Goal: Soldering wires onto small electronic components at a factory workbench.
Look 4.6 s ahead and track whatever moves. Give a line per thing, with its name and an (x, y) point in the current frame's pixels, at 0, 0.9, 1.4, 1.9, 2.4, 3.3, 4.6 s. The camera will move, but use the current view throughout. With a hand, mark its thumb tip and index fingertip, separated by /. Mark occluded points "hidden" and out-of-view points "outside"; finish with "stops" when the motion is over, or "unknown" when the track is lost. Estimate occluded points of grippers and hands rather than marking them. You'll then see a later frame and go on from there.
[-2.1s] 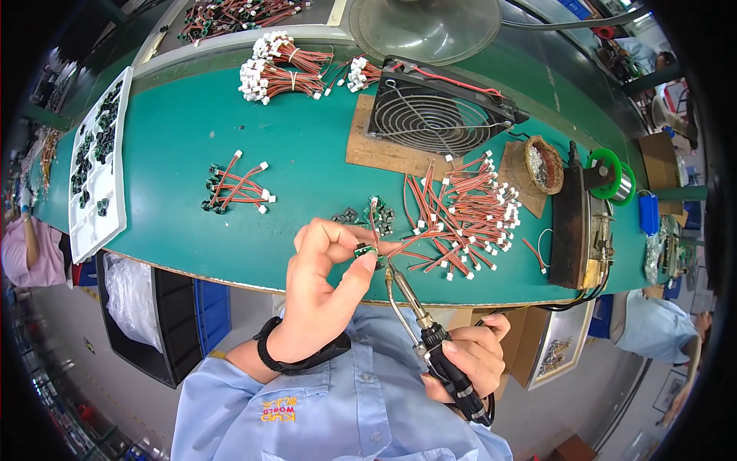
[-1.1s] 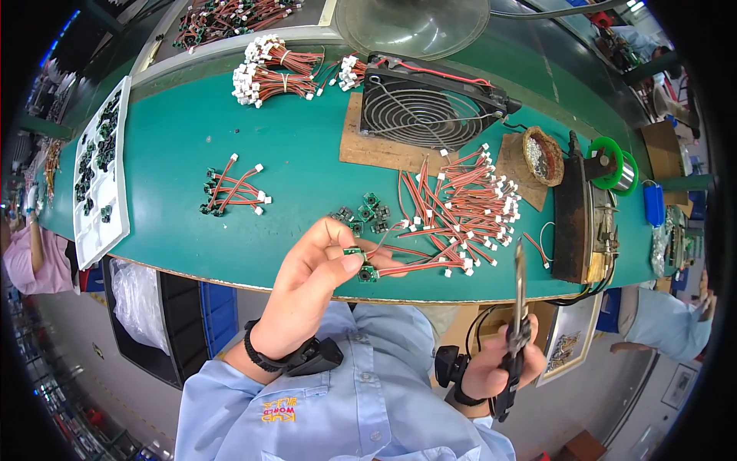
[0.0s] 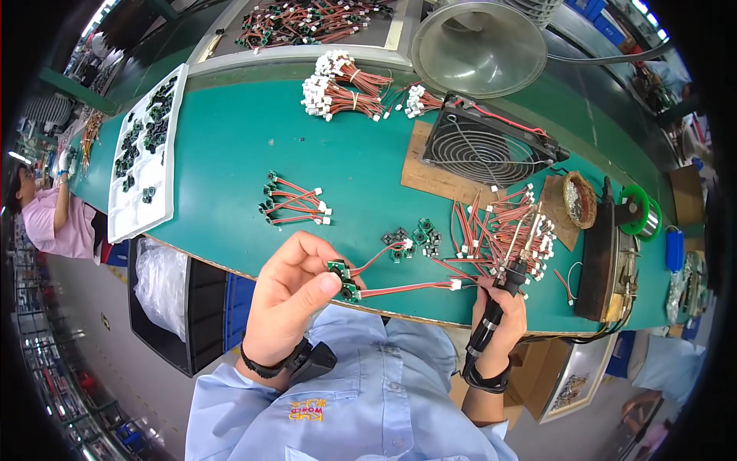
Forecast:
black soldering iron with solder feed tube: (510, 280) (562, 310) (542, 298) (526, 288) (513, 288) (508, 285) (508, 285)
small green circuit board with two red leads: (343, 280) (330, 261) (275, 202) hidden hidden hidden hidden
small green circuit board: (400, 251) (400, 251) (404, 246) (429, 301) (438, 328) stops
red and black wire with white connector: hidden hidden (501, 305) (479, 324) (458, 337) (456, 336) (465, 334)
left hand: (335, 277)/(334, 261) (315, 261)/(312, 237) (393, 259)/(396, 245) (427, 307)/(429, 287) (438, 314)/(447, 312) stops
right hand: (481, 292)/(491, 288) (521, 303)/(549, 311) (490, 309)/(530, 309) (475, 330)/(520, 310) (450, 339)/(499, 328) (445, 338)/(494, 326) (450, 336)/(498, 320)

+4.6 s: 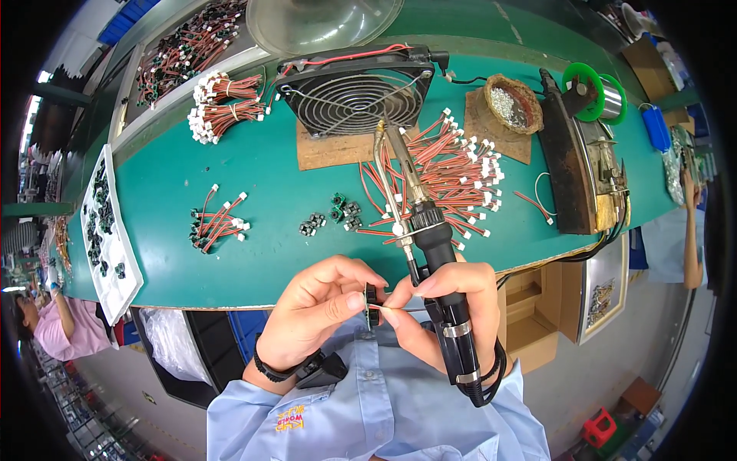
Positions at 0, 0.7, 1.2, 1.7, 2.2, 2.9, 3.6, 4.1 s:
black soldering iron with solder feed tube: (433, 236) (428, 236) (450, 225) (437, 325) (428, 325) (431, 328) (434, 332) (483, 243)
small green circuit board: (371, 305) (372, 315) (367, 306) (326, 254) (322, 256) (322, 258) (327, 261) (304, 270)
red and black wire with white connector: (397, 309) (399, 314) (398, 294) (369, 224) (369, 228) (371, 228) (377, 232) (358, 236)
left hand: (359, 295)/(372, 284) (364, 306)/(372, 293) (370, 302)/(365, 288) (339, 256)/(325, 251) (345, 261)/(329, 256) (347, 261)/(333, 257) (346, 264)/(334, 261) (308, 264)/(302, 264)
right hand: (389, 313)/(426, 285) (392, 317)/(426, 283) (410, 292)/(441, 257) (425, 355)/(436, 333) (421, 356)/(423, 336) (423, 358)/(426, 340) (426, 364)/(435, 345) (438, 267)/(463, 247)

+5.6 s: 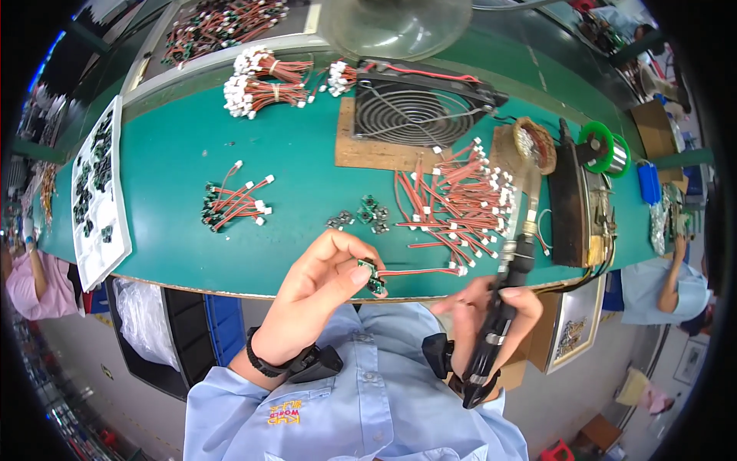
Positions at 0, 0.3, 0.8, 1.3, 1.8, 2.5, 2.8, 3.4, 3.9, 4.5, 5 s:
black soldering iron with solder feed tube: (517, 271) (482, 250) (469, 245) (461, 250) (459, 250) (455, 250) (453, 249) (464, 240) (484, 292) (441, 329) (441, 329)
small green circuit board: (372, 277) (395, 273) (401, 288) (399, 292) (400, 294) (399, 295) (398, 294) (394, 290) (369, 251) stops
red and black wire with white connector: (420, 271) (436, 269) (432, 281) (421, 288) (421, 291) (420, 293) (416, 294) (425, 285) (402, 244) (400, 233) (401, 235)
red and black wire with white connector: hidden (432, 301) (440, 311) (437, 317) (438, 319) (437, 319) (436, 318) (430, 308) (382, 221) (375, 214) (377, 217)
left hand: (361, 271)/(366, 259) (386, 269)/(390, 253) (385, 273)/(405, 265) (383, 279)/(405, 272) (385, 284)/(405, 274) (384, 288)/(400, 275) (385, 283)/(398, 272) (388, 289)/(393, 272) (363, 250)/(360, 246) (362, 250)/(353, 249) (360, 255)/(354, 250)
right hand: (443, 306)/(500, 289) (432, 302)/(475, 282) (415, 312)/(459, 287) (408, 318)/(452, 294) (410, 319)/(447, 297) (411, 321)/(451, 298) (411, 319)/(453, 297) (410, 318)/(454, 276) (445, 338)/(491, 300) (426, 360)/(443, 339) (427, 364)/(448, 338)

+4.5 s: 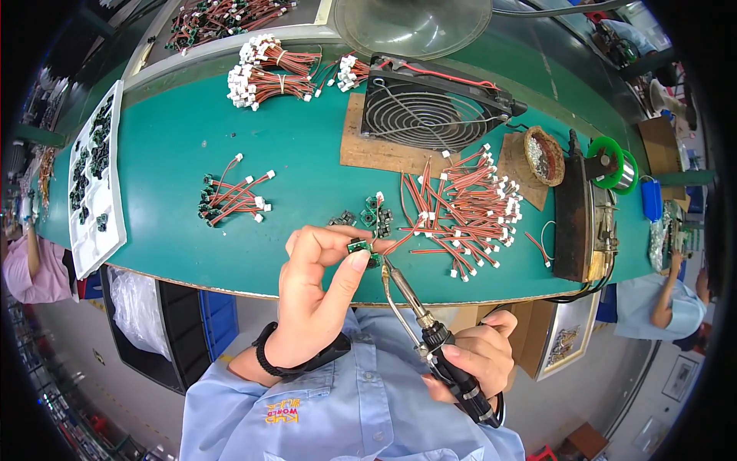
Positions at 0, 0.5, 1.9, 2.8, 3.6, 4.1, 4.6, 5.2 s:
black soldering iron with solder feed tube: (438, 339) (439, 339) (437, 346) (500, 344) (462, 363) (499, 347) (529, 315) (530, 297)
small green circuit board: (364, 252) (367, 254) (368, 260) (376, 290) (381, 291) (380, 292) (384, 288) (207, 206)
red and black wire with white connector: (402, 240) (403, 242) (406, 244) (408, 300) (410, 298) (413, 300) (429, 306) (239, 207)
red and black wire with white connector: (378, 219) (379, 221) (380, 224) (395, 273) (397, 271) (399, 272) (417, 278) (239, 179)
left hand: (362, 255)/(353, 254) (359, 260)/(354, 254) (363, 261)/(357, 260) (371, 281)/(360, 284) (371, 288)/(365, 287) (372, 289)/(365, 285) (370, 274)/(376, 280) (204, 222)/(200, 212)
right hand: (421, 368)/(440, 350) (422, 372)/(445, 349) (420, 378)/(444, 359) (501, 382)/(523, 338) (451, 399)/(467, 369) (474, 395)/(504, 352) (485, 359)/(524, 328) (500, 315)/(525, 305)

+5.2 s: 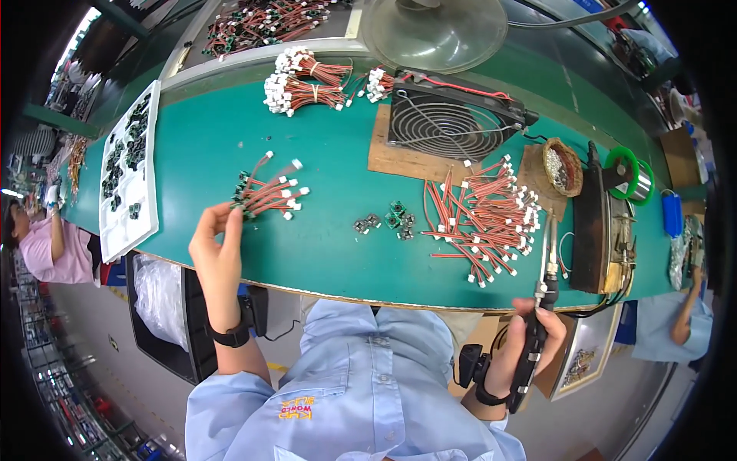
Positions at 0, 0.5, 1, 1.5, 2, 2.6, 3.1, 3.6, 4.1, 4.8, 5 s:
black soldering iron with solder feed tube: (544, 302) (462, 252) (492, 246) (493, 266) (501, 273) (514, 268) (507, 269) (485, 266) (470, 263) stops
small green circuit board: (366, 224) (366, 224) (366, 224) (366, 224) (366, 224) (372, 244) (377, 256) (410, 314) (404, 320) stops
red and black wire with white connector: (450, 256) (450, 256) (457, 257) (462, 290) (459, 309) (486, 304) (474, 309) (457, 325) (441, 330) stops
left hand: (236, 216)/(233, 207) (374, 266)/(378, 249) (413, 268)/(414, 252) (431, 293)/(435, 282) (422, 312)/(425, 300) (359, 254)/(363, 236) (362, 259)/(360, 246) (402, 306)/(410, 290) (389, 308)/(406, 297) (393, 309)/(409, 296) (394, 311)/(407, 297)
right hand: (513, 320)/(538, 310) (453, 276)/(451, 271) (465, 261)/(478, 249) (448, 294)/(477, 293) (450, 313)/(486, 306) (464, 305)/(505, 288) (455, 311)/(498, 292) (431, 325)/(477, 301) (415, 328)/(458, 304) stops

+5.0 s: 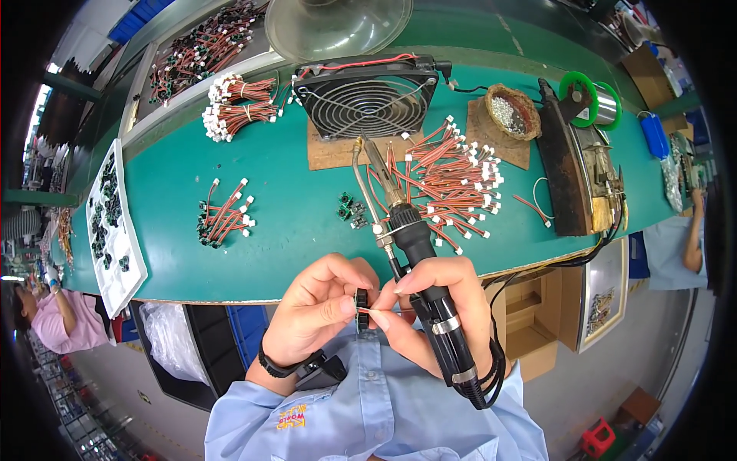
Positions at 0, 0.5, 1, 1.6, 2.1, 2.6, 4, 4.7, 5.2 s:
black soldering iron with solder feed tube: (412, 236) (411, 235) (410, 233) (415, 229) (447, 222) (450, 320) (433, 327) (439, 330) (441, 334)
small green circuit board: (362, 310) (361, 310) (360, 307) (360, 307) (369, 298) (352, 264) (341, 257) (349, 260) (349, 260)
red and black wire with white connector: (383, 312) (384, 313) (384, 310) (386, 307) (401, 289) (388, 243) (383, 229) (394, 233) (394, 233)
left hand: (346, 302)/(360, 286) (346, 301)/(360, 287) (346, 301)/(355, 284) (348, 302)/(358, 284) (368, 297)/(359, 282) (356, 268)/(342, 258) (352, 263)/(339, 256) (360, 269)/(346, 260) (358, 269)/(345, 260)
right hand: (377, 315)/(406, 283) (379, 311)/(408, 278) (377, 312)/(406, 281) (381, 310)/(410, 276) (403, 294)/(430, 259) (433, 358)/(464, 318) (423, 359)/(434, 334) (425, 365)/(442, 338) (430, 369)/(445, 340)

